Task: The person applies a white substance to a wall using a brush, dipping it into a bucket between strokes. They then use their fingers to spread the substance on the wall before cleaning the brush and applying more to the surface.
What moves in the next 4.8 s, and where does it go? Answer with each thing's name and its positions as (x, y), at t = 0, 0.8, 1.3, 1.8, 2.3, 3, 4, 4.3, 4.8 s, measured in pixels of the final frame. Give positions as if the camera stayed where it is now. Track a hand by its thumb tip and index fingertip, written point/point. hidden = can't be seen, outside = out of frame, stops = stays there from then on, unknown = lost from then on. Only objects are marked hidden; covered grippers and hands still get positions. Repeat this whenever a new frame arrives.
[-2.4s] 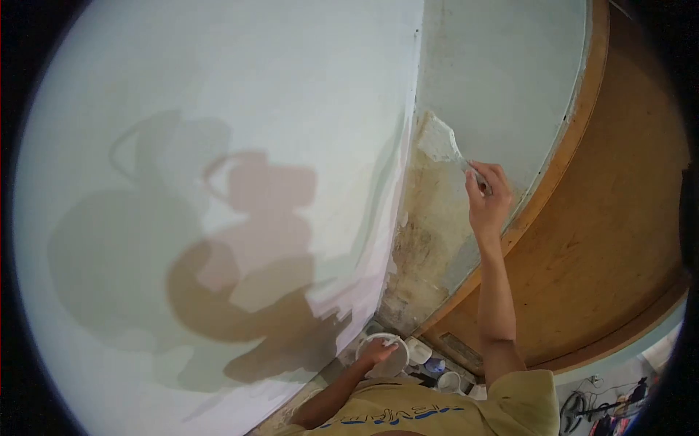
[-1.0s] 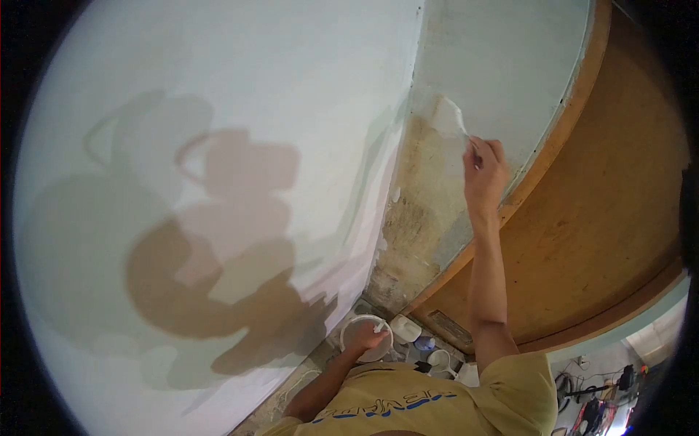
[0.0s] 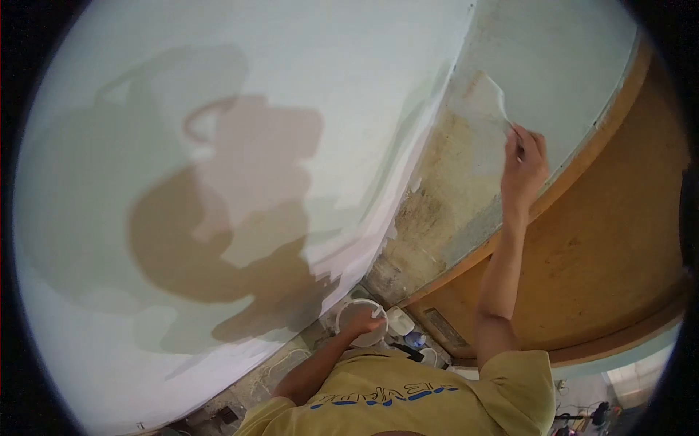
wide paintbrush: (494, 112) (474, 102) (470, 111) (491, 133) (520, 153) (464, 279) (478, 346) (478, 336) (463, 319)
small white paint bucket: (362, 324) (363, 327) (366, 323) (368, 325) (369, 325) (375, 329) (387, 313) (406, 303) (421, 295)
left hand: (385, 317)/(375, 317) (387, 321)/(375, 316) (388, 319)/(376, 319) (390, 319)/(377, 320) (391, 321)/(377, 322) (390, 325)/(376, 324) (396, 310)/(388, 306) (415, 299)/(411, 295) (430, 285)/(424, 282)
right hand: (514, 132)/(516, 125) (491, 116)/(492, 110) (485, 131)/(486, 124) (505, 163)/(509, 155) (532, 182)/(536, 173) (482, 291)/(484, 285) (488, 346)/(489, 346) (477, 348)/(485, 341) (452, 342)/(456, 331)

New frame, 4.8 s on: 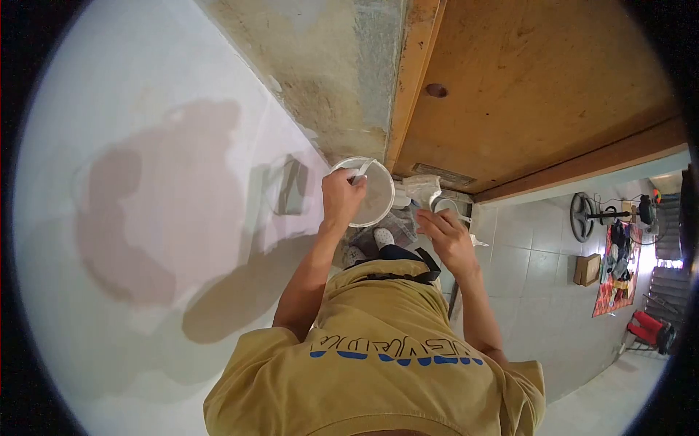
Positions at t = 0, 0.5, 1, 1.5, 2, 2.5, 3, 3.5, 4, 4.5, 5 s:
wide paintbrush: (425, 196) (365, 209) hidden hidden hidden hidden (401, 183) (394, 168) (369, 106) (292, 32) outside
small white paint bucket: (362, 193) (355, 189) (350, 191) (356, 194) (368, 199) (348, 194) (331, 196) (340, 225) (338, 237) (339, 240) (344, 248)
left hand: (364, 176)/(357, 177) (354, 174)/(345, 176) (352, 179)/(345, 176) (356, 184)/(351, 179) (367, 187)/(363, 180) (357, 181)/(352, 179) (327, 173)/(319, 179) (334, 203)/(328, 212) (339, 216)/(335, 219) (339, 221)/(336, 223) (351, 229)/(339, 226)
right hand: (429, 230)/(423, 216) (388, 236)/(375, 226) (351, 213)/(341, 209) (346, 214)/(336, 207) (364, 214)/(359, 212) (367, 212)/(360, 210) (450, 180)/(447, 174) (438, 170)/(430, 174) (418, 113)/(402, 110) (360, 35)/(342, 33) (328, 20)/(321, 4)

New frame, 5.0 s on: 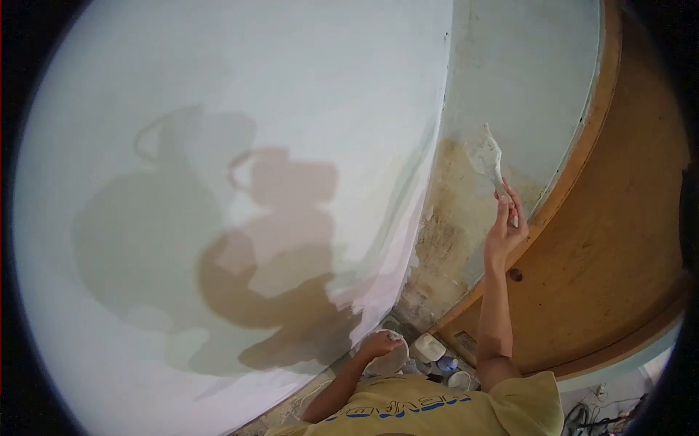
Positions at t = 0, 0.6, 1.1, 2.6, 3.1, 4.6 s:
wide paintbrush: (491, 166) (464, 158) (473, 156) (459, 55) (492, 49) (493, 80)
small white paint bucket: (384, 353) (387, 354) (383, 355) (404, 348) (379, 355) (388, 352)
left hand: (402, 341)/(391, 336) (402, 341)/(392, 336) (400, 342)/(389, 338) (419, 342)/(409, 342) (407, 344)/(396, 343) (406, 345)/(394, 345)
right hand: (505, 196)/(505, 184) (477, 175)/(478, 166) (484, 173)/(486, 165) (454, 80)/(452, 68) (513, 63)/(514, 53) (518, 87)/(516, 82)

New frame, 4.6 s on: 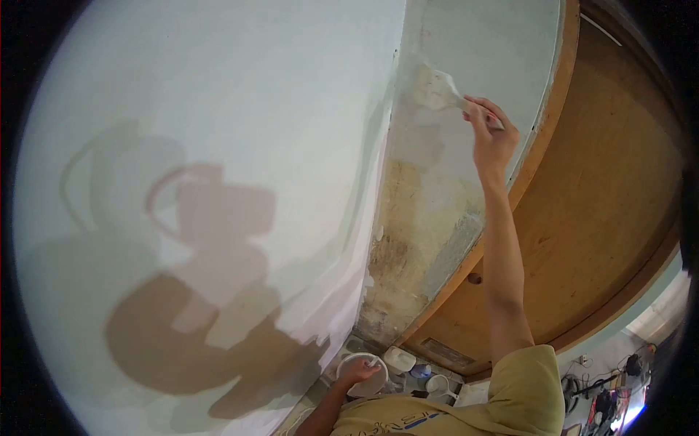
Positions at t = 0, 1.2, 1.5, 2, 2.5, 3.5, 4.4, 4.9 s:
wide paintbrush: (448, 96) (444, 88) (447, 104) (428, 105) (460, 117) (482, 314) (412, 358) hidden
small white paint bucket: (363, 375) (365, 377) (368, 377) (367, 380) (364, 381) (369, 359) (396, 351) (403, 352)
left hand: (380, 365)/(367, 367) (384, 363)/(372, 363) (389, 365)/(375, 366) (388, 368)/(375, 368) (384, 370)/(370, 371) (382, 353)/(372, 349) (393, 335)/(387, 326) (413, 339)/(405, 334)
right hand: (475, 102)/(472, 97) (469, 91)/(467, 84) (469, 116)/(468, 109) (449, 112)/(447, 105) (482, 138)/(483, 129) (506, 324)/(504, 322) (421, 366)/(423, 359) (400, 369)/(396, 366)

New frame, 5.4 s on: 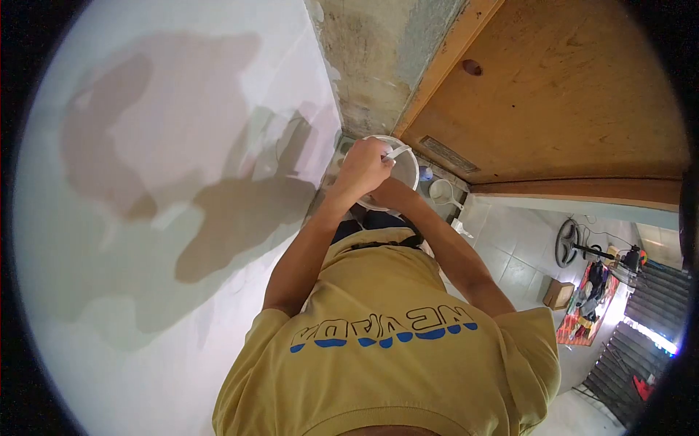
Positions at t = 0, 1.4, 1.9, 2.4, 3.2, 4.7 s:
wide paintbrush: hidden hidden (390, 166) (393, 160) (411, 127) outside
small white paint bucket: (382, 174) (384, 158) (355, 148) (343, 141) (328, 168) (329, 197)
left hand: (392, 159)/(387, 153) (403, 148)/(392, 148) (364, 108)/(350, 107) (342, 104)/(334, 106) (329, 143)/(322, 141) (333, 171)/(318, 169)
right hand: (368, 187)/(359, 180) (390, 182)/(385, 176) (416, 177)/(412, 168) (431, 171)/(424, 164) (456, 144)/(441, 137) outside

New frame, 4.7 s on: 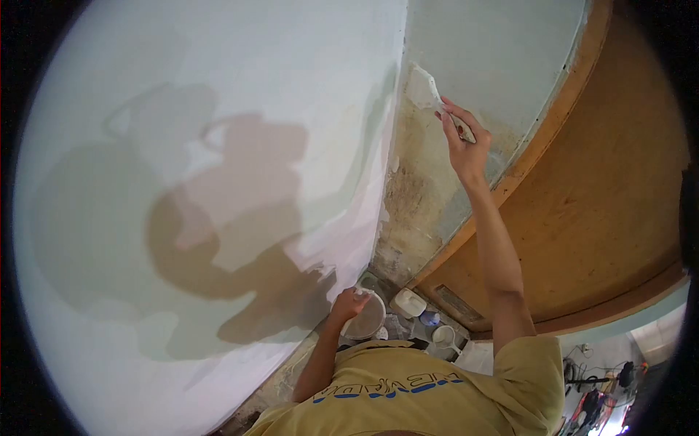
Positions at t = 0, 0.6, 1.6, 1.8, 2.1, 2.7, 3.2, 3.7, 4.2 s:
wide paintbrush: (431, 98) (424, 101) (417, 98) (428, 96) (435, 94) (431, 82) (420, 68) (423, 65) (542, 167)
left hand: (371, 294)/(356, 290) (366, 292)/(353, 289) (371, 293)/(359, 287) (369, 300)/(357, 290) (366, 295)/(354, 290) (364, 299)/(354, 293) (365, 301)/(355, 296) (367, 300)/(355, 295) (382, 303)/(367, 292)
right hand: (444, 114)/(442, 104) (433, 117)/(435, 107) (421, 113)/(424, 103) (429, 119)/(433, 108) (435, 111)/(439, 99) (442, 102)/(446, 88) (428, 84)/(432, 71) (434, 81)/(438, 68) (557, 194)/(557, 187)

